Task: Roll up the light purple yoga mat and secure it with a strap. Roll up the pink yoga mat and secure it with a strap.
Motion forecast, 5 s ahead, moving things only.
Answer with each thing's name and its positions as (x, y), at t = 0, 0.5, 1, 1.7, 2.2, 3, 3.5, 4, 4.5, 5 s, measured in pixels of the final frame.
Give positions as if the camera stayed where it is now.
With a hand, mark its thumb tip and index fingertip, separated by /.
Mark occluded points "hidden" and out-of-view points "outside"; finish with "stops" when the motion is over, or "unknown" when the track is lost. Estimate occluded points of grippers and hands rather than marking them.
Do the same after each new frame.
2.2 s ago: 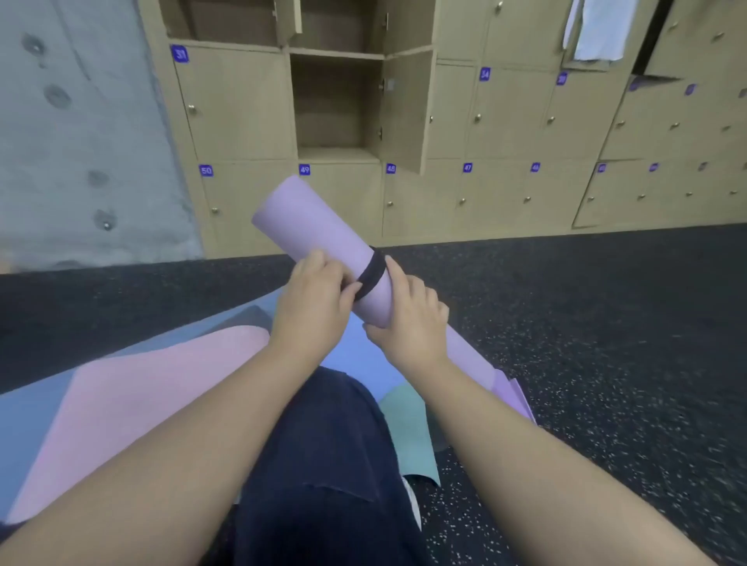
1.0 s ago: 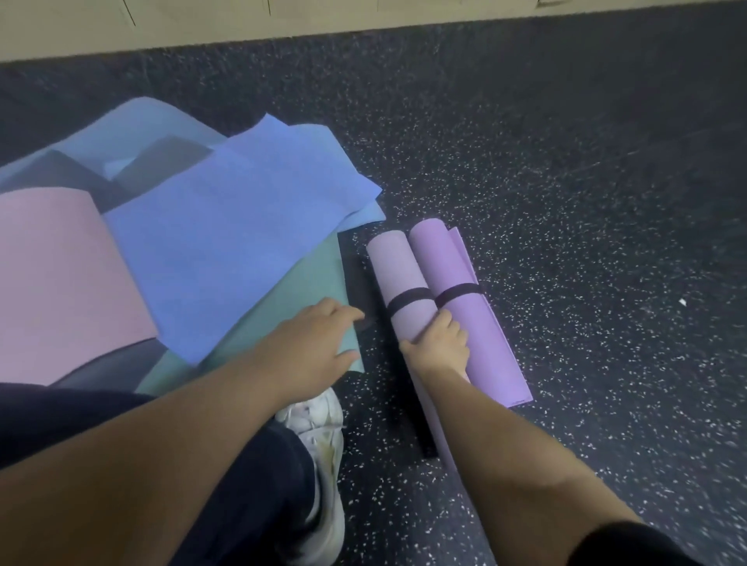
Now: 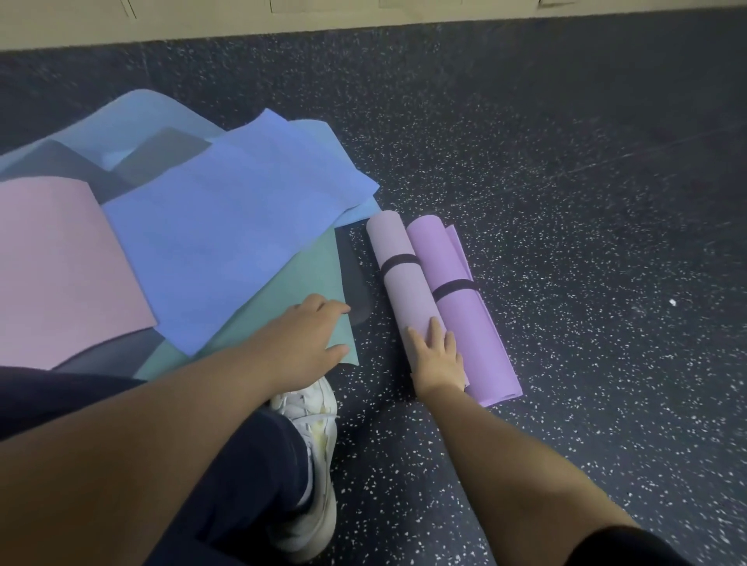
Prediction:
light purple yoga mat: (411, 298) (398, 300) (367, 272) stops
pink yoga mat with green underside: (58, 268) (58, 268) (58, 268) (58, 268) (58, 268) (9, 325) outside outside outside outside
left hand: (349, 341)/(351, 301) (284, 277)/(273, 214) outside outside (17, 375)/(33, 337) (62, 398)/(51, 351) outside outside outside outside
right hand: (431, 374)/(412, 324) (377, 314)/(388, 250) (4, 127)/outside outside (106, 352)/(74, 319) (105, 356)/(82, 345) outside outside outside outside

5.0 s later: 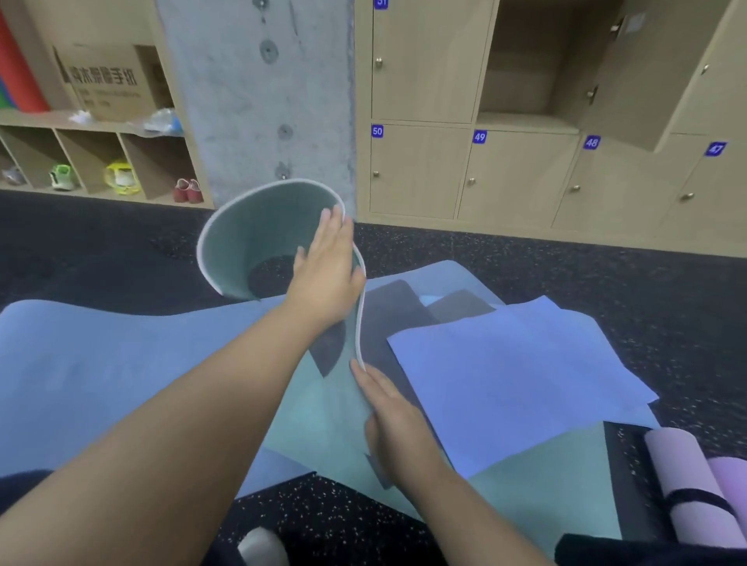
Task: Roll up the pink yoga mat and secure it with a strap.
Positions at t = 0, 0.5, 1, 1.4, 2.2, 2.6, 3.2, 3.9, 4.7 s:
pink yoga mat with green underside: (292, 239) (388, 330) (403, 350) (416, 344) (393, 366) (391, 368) (391, 370) (390, 372) (391, 382)
left hand: (350, 264)/(341, 215) (391, 419)/(388, 378) (372, 416)/(378, 407) (361, 416)/(377, 412) (402, 439)/(405, 428) (407, 437)/(402, 434) (372, 461)/(377, 450) (375, 480)/(374, 463) (381, 455)/(356, 464)
right hand: (385, 418)/(348, 359) (450, 410)/(443, 369) (455, 404)/(469, 384) (464, 404)/(471, 406) (444, 478)/(439, 435) (432, 470)/(430, 438) (426, 489)/(431, 457) (421, 481)/(424, 460) (422, 479)/(439, 471)

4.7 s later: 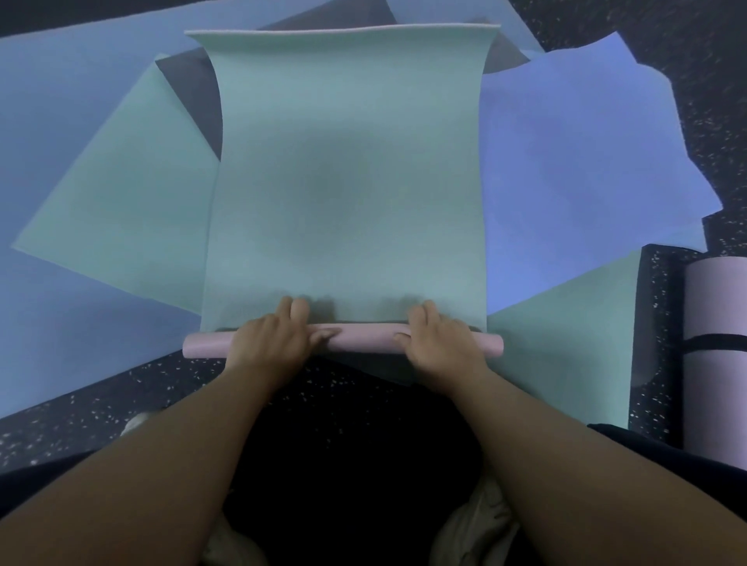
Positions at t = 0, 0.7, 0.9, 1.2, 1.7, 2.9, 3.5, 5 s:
pink yoga mat with green underside: (348, 198) (348, 191) (350, 191) (348, 185) (347, 178) (346, 159) (347, 151) (324, 293)
left hand: (333, 315)/(297, 319) (327, 352)/(315, 321) (332, 325)/(318, 315) (339, 287)/(326, 280) (336, 321)/(339, 277) (362, 277)/(342, 239) (353, 255)/(349, 191) (313, 400)/(324, 346)
right hand: (393, 331)/(417, 320) (395, 338)/(412, 320) (399, 322)/(392, 315) (374, 345)/(391, 290) (356, 316)/(383, 253) (356, 290)/(392, 236) (365, 245)/(375, 198) (382, 372)/(387, 338)

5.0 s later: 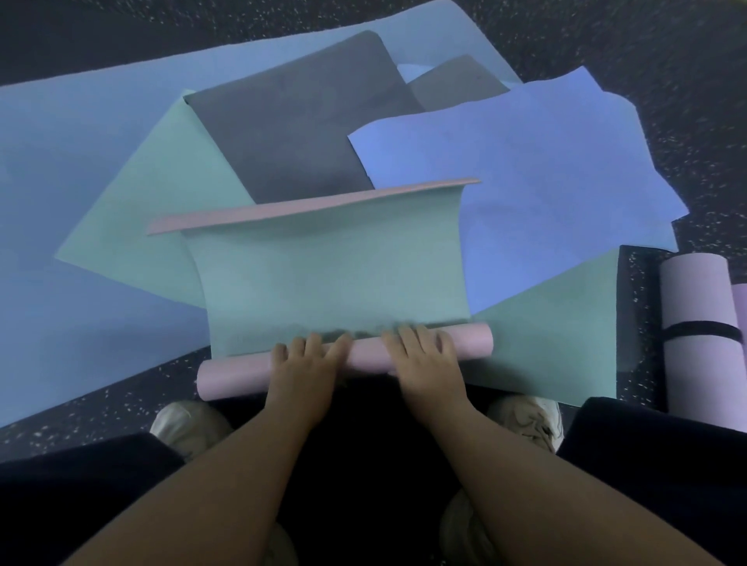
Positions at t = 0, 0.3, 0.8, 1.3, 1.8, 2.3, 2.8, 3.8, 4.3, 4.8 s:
pink yoga mat with green underside: (336, 292) (337, 292) (334, 286) (333, 273) (332, 261) (331, 251) (328, 243) (330, 218) (339, 252) (359, 342)
left hand: (327, 391)/(337, 340) (359, 402)/(344, 321) (365, 352)/(339, 282) (352, 312)/(335, 284) (351, 321)/(336, 282) (361, 292)/(342, 239) (351, 266)/(335, 239) (335, 247)/(332, 186) (328, 274)/(347, 224) (342, 372)/(357, 326)
right hand: (391, 361)/(394, 330) (402, 375)/(400, 337) (393, 379)/(399, 328) (366, 343)/(383, 277) (372, 316)/(367, 243) (385, 312)/(380, 267) (354, 305)/(370, 245) (372, 242)/(364, 195) (381, 270)/(374, 230) (400, 354)/(396, 309)

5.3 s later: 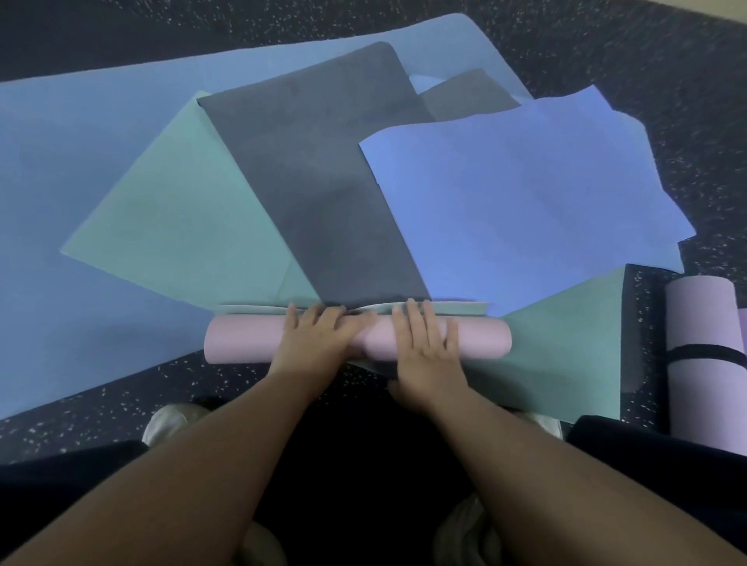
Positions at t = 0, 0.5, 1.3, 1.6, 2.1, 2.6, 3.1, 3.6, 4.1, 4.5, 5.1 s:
pink yoga mat with green underside: (360, 336) (357, 327) (346, 297) (335, 373) (330, 492) (346, 466) (398, 473) (539, 381) (504, 389) (498, 395) (418, 415)
left hand: (352, 360)/(366, 310) (320, 346)/(319, 290) (296, 318)/(268, 159) (310, 421)/(252, 122) (370, 468)/(390, 147) (482, 438)/(422, 168) (476, 492)/(438, 170) (315, 434)/(296, 370) (316, 473)/(324, 467) (312, 465)/(310, 449) unknown
right hand: (397, 376)/(401, 309) (387, 358)/(393, 285) (363, 355)/(388, 287) (330, 406)/(351, 331) (258, 467)/(351, 300) (282, 432)/(350, 295) (318, 420)/(375, 322) (424, 379)/(436, 292) (404, 398)/(403, 317) (399, 407)/(398, 319) unknown

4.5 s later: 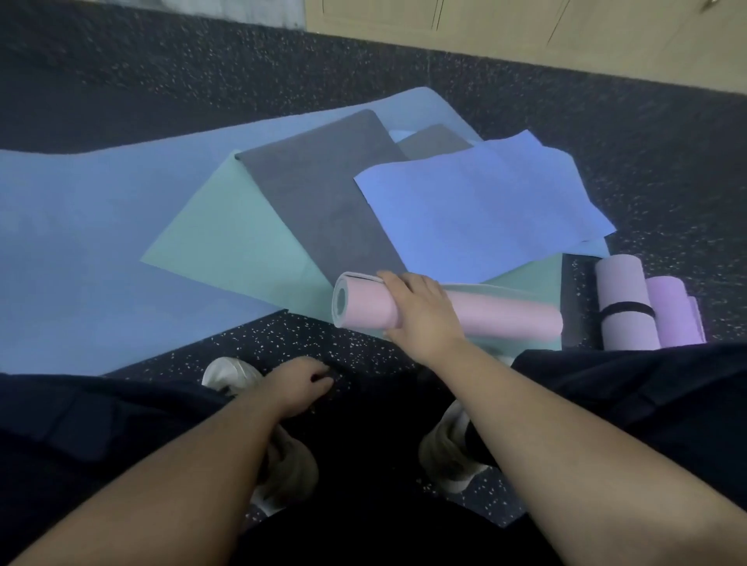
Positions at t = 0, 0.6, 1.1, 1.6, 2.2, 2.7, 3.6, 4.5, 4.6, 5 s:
pink yoga mat with green underside: (448, 310) (368, 196) (406, 175) (420, 195) (423, 211) (422, 239) (377, 200) (399, 231) (399, 228) (373, 245)
black elastic strap: (323, 376) (259, 196) (247, 34) (321, 48) (352, 49) (355, 88) (309, 101) (321, 57) (325, 54) (326, 123)
left hand: (330, 380)/(328, 377) (262, 137)/(270, 78) outside (338, 74)/outside (336, 77)/outside (384, 174)/outside outside (350, 97)/(312, 120) (340, 110)/(316, 111) (350, 111)/(341, 126)
right hand: (386, 326)/(382, 268) (340, 238)/(358, 117) (364, 155)/outside (361, 195)/(386, 18) (363, 193)/(391, 30) (347, 242)/(336, 68) (358, 246)/(386, 171) (326, 207)/(380, 165) (331, 201)/(386, 148) (301, 234)/(353, 157)

